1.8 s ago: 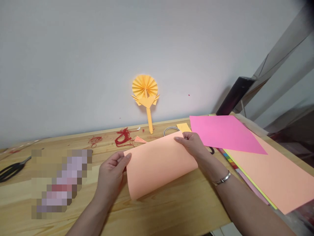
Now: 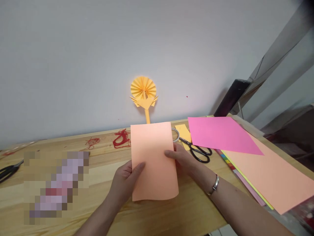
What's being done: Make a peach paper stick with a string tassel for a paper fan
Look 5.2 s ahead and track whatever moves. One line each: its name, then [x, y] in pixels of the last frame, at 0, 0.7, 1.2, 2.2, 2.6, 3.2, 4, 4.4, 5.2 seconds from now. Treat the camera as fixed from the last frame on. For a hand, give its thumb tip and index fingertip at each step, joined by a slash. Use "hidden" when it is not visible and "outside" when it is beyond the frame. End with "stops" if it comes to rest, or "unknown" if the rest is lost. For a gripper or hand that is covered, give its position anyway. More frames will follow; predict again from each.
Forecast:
peach paper sheet: [154, 161] [153, 161] [158, 169] [158, 168] [155, 165] [147, 157] [140, 151] [135, 147] [133, 147]
left hand: [145, 163]/[147, 160] [146, 162]/[145, 161] [151, 166]/[149, 169] [150, 166]/[149, 168] [147, 164]/[146, 164] [142, 161]/[140, 158] [135, 157]/[132, 151] [131, 155]/[130, 152] [129, 154]/[128, 149]
right hand: [164, 153]/[157, 146] [166, 146]/[167, 148] [171, 143]/[167, 138] [170, 142]/[169, 143] [171, 139]/[171, 145] [164, 153]/[161, 154] [162, 166]/[157, 162] [163, 160]/[166, 160] [165, 148]/[170, 158]

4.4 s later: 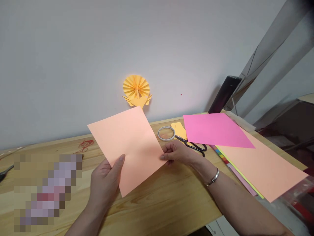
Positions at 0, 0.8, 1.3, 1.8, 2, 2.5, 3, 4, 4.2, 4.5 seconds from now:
peach paper sheet: [130, 147] [128, 147] [152, 165] stops
left hand: [125, 155]/[125, 152] [124, 155]/[123, 149] [141, 165]/[143, 164] stops
right hand: [159, 159]/[162, 158] [160, 147]/[165, 156] [163, 141]/[159, 142] [162, 142]/[161, 144] stops

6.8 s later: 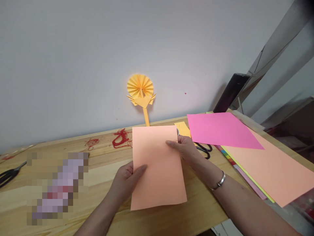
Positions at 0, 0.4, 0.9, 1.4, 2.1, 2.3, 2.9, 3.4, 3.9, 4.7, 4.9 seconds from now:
peach paper sheet: [158, 166] [158, 166] [158, 167] [155, 171] [154, 172] [155, 172] [154, 172] [155, 173] stops
left hand: [149, 165]/[150, 164] [149, 166]/[150, 165] [148, 166]/[151, 164] [146, 167]/[151, 161] [144, 171]/[151, 163] [147, 170]/[153, 165] [147, 168]/[153, 165] [147, 165]/[153, 166] [147, 166]/[153, 166] stops
right hand: [167, 142]/[167, 145] [166, 142]/[167, 145] [166, 142]/[166, 144] [165, 144]/[165, 148] [162, 147]/[165, 151] [162, 147]/[165, 151] [162, 146]/[163, 150] [162, 147]/[163, 150] [161, 148]/[163, 151] stops

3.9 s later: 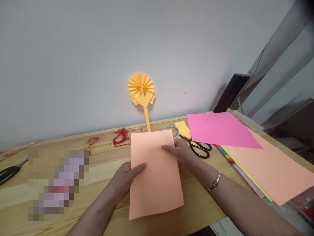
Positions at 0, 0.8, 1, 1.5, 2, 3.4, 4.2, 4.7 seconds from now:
peach paper sheet: [155, 171] [155, 172] [155, 172] [155, 173] [156, 177] [156, 172] [149, 166] [138, 155]
left hand: [147, 164]/[153, 164] [148, 166]/[153, 164] [148, 166]/[153, 164] [149, 167]/[154, 166] [149, 168]/[154, 168] [149, 166]/[153, 167] [144, 162]/[147, 160] [134, 155]/[135, 152]
right hand: [161, 146]/[163, 149] [161, 148]/[163, 150] [161, 148]/[163, 150] [165, 141]/[167, 147] [177, 128]/[179, 135] [165, 142]/[165, 144] [162, 150]/[161, 154] [162, 163]/[169, 165]

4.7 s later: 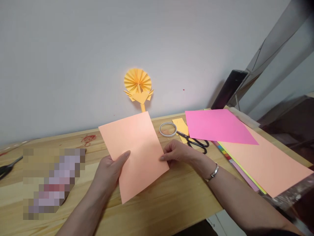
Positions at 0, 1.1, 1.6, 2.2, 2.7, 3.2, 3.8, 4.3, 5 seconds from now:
peach paper sheet: [135, 153] [123, 138] [121, 139] [144, 150] [142, 149] [141, 152] [151, 161] [157, 172] [153, 167]
left hand: [131, 152]/[132, 150] [129, 148]/[127, 142] [126, 147]/[123, 140] [141, 153]/[141, 149] [140, 153]/[140, 151] [139, 153]/[139, 149] [146, 159]/[147, 158] [152, 166]/[154, 167] [148, 162]/[149, 163]
right hand: [159, 160]/[166, 162] [149, 162]/[144, 151] [162, 136]/[162, 141] [159, 154]/[155, 148] [161, 142]/[164, 149] [169, 131]/[169, 141] [163, 137]/[170, 146] [166, 132]/[168, 138] [171, 128]/[168, 138]

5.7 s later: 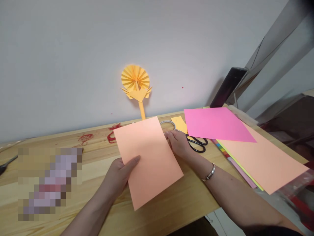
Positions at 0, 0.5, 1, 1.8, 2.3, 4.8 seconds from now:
peach paper sheet: [148, 159] [143, 154] [134, 149] [133, 147] [126, 144] [135, 151]
left hand: [142, 157]/[143, 156] [139, 154]/[140, 151] [131, 149]/[131, 145] [130, 149]/[131, 144] [124, 147]/[123, 142] [128, 151]/[132, 147]
right hand: [166, 131]/[168, 141] [160, 139]/[165, 148] [157, 140]/[160, 152] [157, 143]/[165, 150] [158, 145]/[158, 147] [192, 146]/[190, 139]

